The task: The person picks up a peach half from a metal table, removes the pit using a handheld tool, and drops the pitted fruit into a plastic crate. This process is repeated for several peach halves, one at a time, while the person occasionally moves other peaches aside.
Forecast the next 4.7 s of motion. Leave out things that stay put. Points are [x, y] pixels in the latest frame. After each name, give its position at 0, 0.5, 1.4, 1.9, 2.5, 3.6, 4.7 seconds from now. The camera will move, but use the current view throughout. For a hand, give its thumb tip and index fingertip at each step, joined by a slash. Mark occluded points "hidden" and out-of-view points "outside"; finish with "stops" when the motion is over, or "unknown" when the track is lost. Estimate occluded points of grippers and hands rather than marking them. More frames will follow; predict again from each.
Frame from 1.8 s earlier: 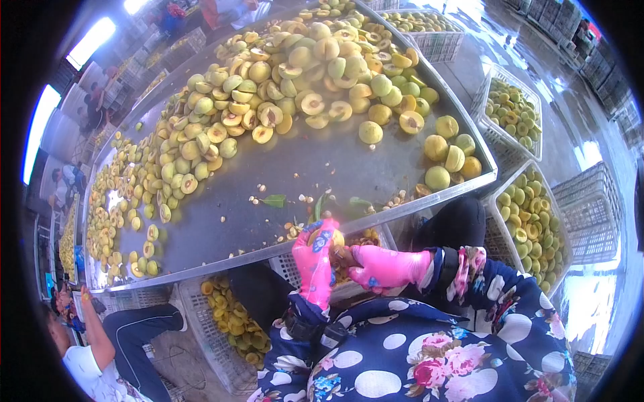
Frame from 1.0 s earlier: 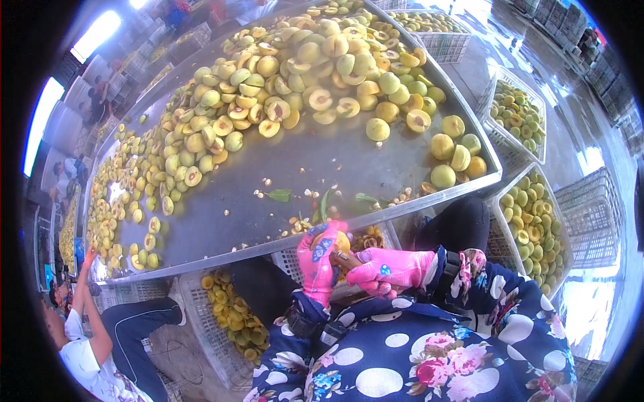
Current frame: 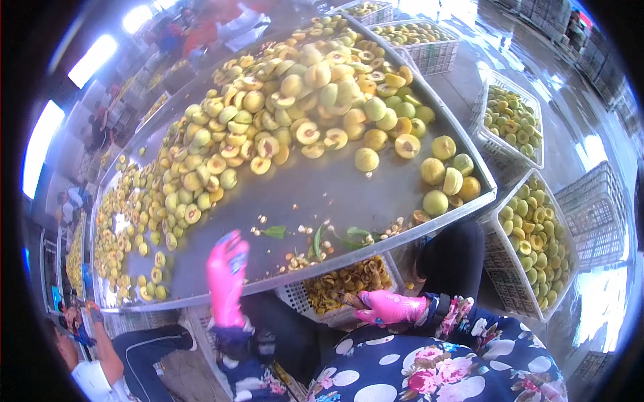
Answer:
metal pitting tool: [353, 300] [394, 281] [363, 243] [355, 281] [344, 292] [342, 299] [330, 301]
yellow-green peach half: [366, 160] [369, 164] [344, 268] [319, 275] [321, 287] [330, 283] [321, 290]
left hand: [244, 249]/[236, 234] [367, 152]/[372, 154] [332, 261]/[342, 245] [297, 269]/[309, 253] [296, 274]/[315, 260] [317, 272]/[323, 265] [302, 279]/[318, 272]
right hand: [357, 314]/[364, 310] [393, 295]/[394, 297] [351, 262]/[350, 255] [347, 303]/[346, 289] [347, 315]/[352, 306] [345, 316]/[343, 314] [334, 319]/[338, 321]

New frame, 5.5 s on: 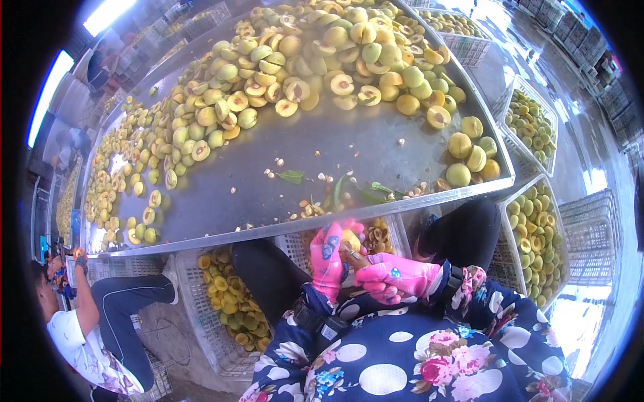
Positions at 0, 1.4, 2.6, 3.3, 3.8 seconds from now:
metal pitting tool: [353, 257] [371, 239] [357, 228] [379, 229] [381, 234]
yellow peach half: [286, 108] [290, 117] [347, 205] hidden hidden
left hand: [333, 225]/[349, 221] [289, 115]/[295, 115] [329, 190]/[351, 189] [319, 144]/[316, 136] [321, 111]/[310, 103]
right hand: [359, 276]/[378, 285] [370, 251]/[374, 255] [360, 249]/[360, 243] [384, 246]/[385, 254] [387, 251]/[383, 257]

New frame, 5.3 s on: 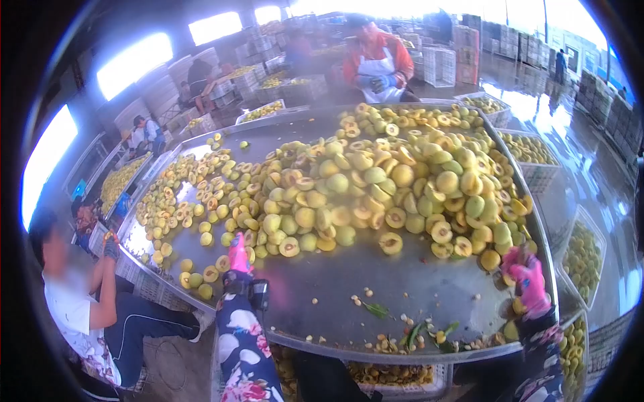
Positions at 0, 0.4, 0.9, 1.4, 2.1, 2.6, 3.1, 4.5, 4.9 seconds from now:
metal pitting tool: [509, 273] [494, 195] [472, 227] [468, 280] [502, 291] [516, 335] [502, 353] [464, 392] [454, 388]
golden peach half: hidden hidden hidden hidden [493, 272] [483, 347] [475, 362] [453, 381] [457, 381]
left hand: [237, 235]/[239, 238] [298, 209]/[301, 209] [401, 229]/[389, 215] [485, 216]/[481, 199] [497, 261]/[497, 265] [477, 332]/[485, 335] [470, 357]/[479, 341] [450, 365]/[463, 359] [454, 368]/[462, 363]
right hand: [513, 269]/[511, 251] [485, 199]/[483, 186] [472, 243]/[469, 222] [472, 302]/[465, 273] [493, 302]/[501, 281] [501, 346]/[496, 342] [490, 359]/[484, 355] outside outside/[449, 391]

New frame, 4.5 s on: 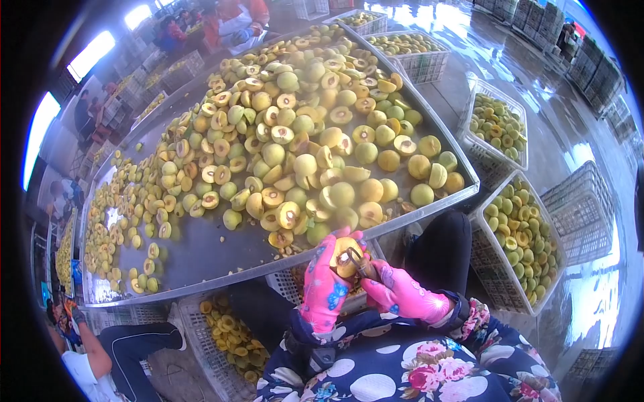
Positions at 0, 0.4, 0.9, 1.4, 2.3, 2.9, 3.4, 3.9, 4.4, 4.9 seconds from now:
metal pitting tool: [364, 266] [360, 268] [361, 279] [353, 297] [345, 240] [347, 260] [340, 273] [335, 271] [329, 276] [327, 284]
golden peach half: [345, 256] [350, 256] [357, 261] [232, 292] hidden hidden hidden hidden hidden hidden
golden peach half: [289, 215] [289, 215] [289, 215] [289, 215] [318, 253] [325, 264] [318, 266] [325, 265] [321, 265] [323, 272]
left hand: [326, 238]/[346, 231] [335, 241]/[347, 235] [351, 245]/[362, 245] [220, 276]/[226, 274] [322, 252]/[316, 237] [311, 253]/[319, 247] [296, 252]/[315, 240] [303, 254]/[318, 243] [306, 252]/[318, 247] [308, 260]/[318, 253]
right hand: [367, 282]/[366, 285] [361, 285]/[358, 273] [363, 297]/[362, 301] [357, 306]/[363, 299] [333, 253]/[332, 246] [333, 271]/[335, 265] [338, 290]/[344, 284] [331, 288]/[334, 279] [332, 291]/[333, 278] [330, 296]/[337, 306]

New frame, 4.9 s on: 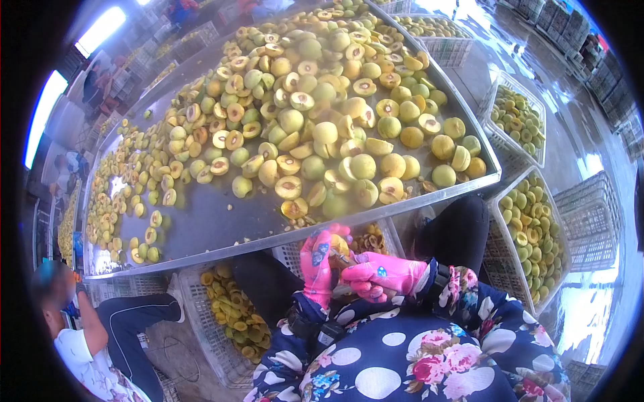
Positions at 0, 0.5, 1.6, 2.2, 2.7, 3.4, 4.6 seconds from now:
metal pitting tool: [345, 260] [328, 267] [367, 264] [368, 262] [361, 255] [349, 256] [342, 263]
golden peach half: [338, 247] [322, 250] [213, 297] hidden hidden hidden hidden
orange-yellow peach half: [294, 208] [294, 208] [294, 208] [294, 208] [304, 213] [324, 241] [337, 246]
left hand: [325, 234]/[336, 227] [299, 241]/[314, 230] [194, 298]/[203, 285] [242, 215]/[239, 219] [307, 210]/[300, 202] [312, 226]/[327, 216] [315, 236]/[336, 227]
right hand: [347, 274]/[354, 285] [338, 284]/[337, 292] [369, 273]/[372, 270] [368, 271]/[372, 262] [360, 269]/[365, 268] [352, 274]/[348, 270] [357, 273]/[350, 292]

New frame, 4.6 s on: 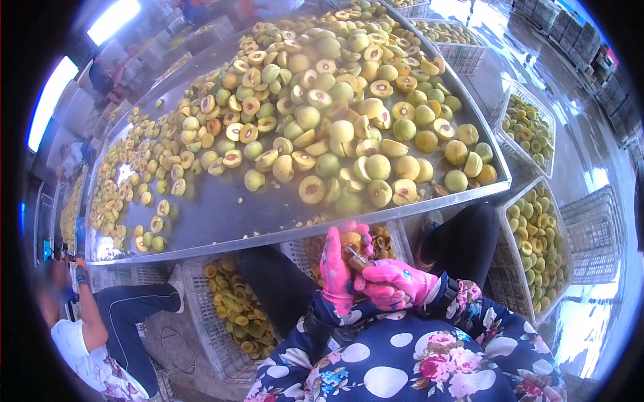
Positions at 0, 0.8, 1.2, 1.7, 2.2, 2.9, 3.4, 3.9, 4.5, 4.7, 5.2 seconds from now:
metal pitting tool: [355, 260] [382, 248] [365, 243] [361, 247] [357, 250] [354, 264] [365, 269] [368, 254] [352, 242] [368, 233] [374, 245]
yellow peach half with dark pit: [312, 189] [313, 184] [310, 213] [334, 238] [343, 241] [350, 246] hidden hidden hidden hidden hidden
green peach half: [255, 180] [255, 180] [255, 180] [255, 180] [255, 180] [255, 180] [255, 180] [261, 184] [327, 234] [342, 235] [329, 235]
left hand: [329, 233]/[350, 225] [323, 182]/[308, 176] [299, 199]/[308, 192] [308, 221]/[335, 208] [320, 224]/[339, 216] [332, 225]/[349, 224] [228, 241]/[218, 236] [254, 175]/[263, 172] [305, 215]/[331, 206] [320, 227]/[342, 214] [306, 226]/[329, 208]
right hand: [369, 271]/[361, 290] [381, 260]/[385, 260] [366, 258]/[360, 256] [361, 265]/[363, 265] [360, 269]/[355, 255] [362, 277]/[365, 295] [368, 278]/[380, 283] [368, 265]/[374, 270] [352, 265]/[352, 261] [356, 251]/[357, 242] [372, 266]/[365, 255]

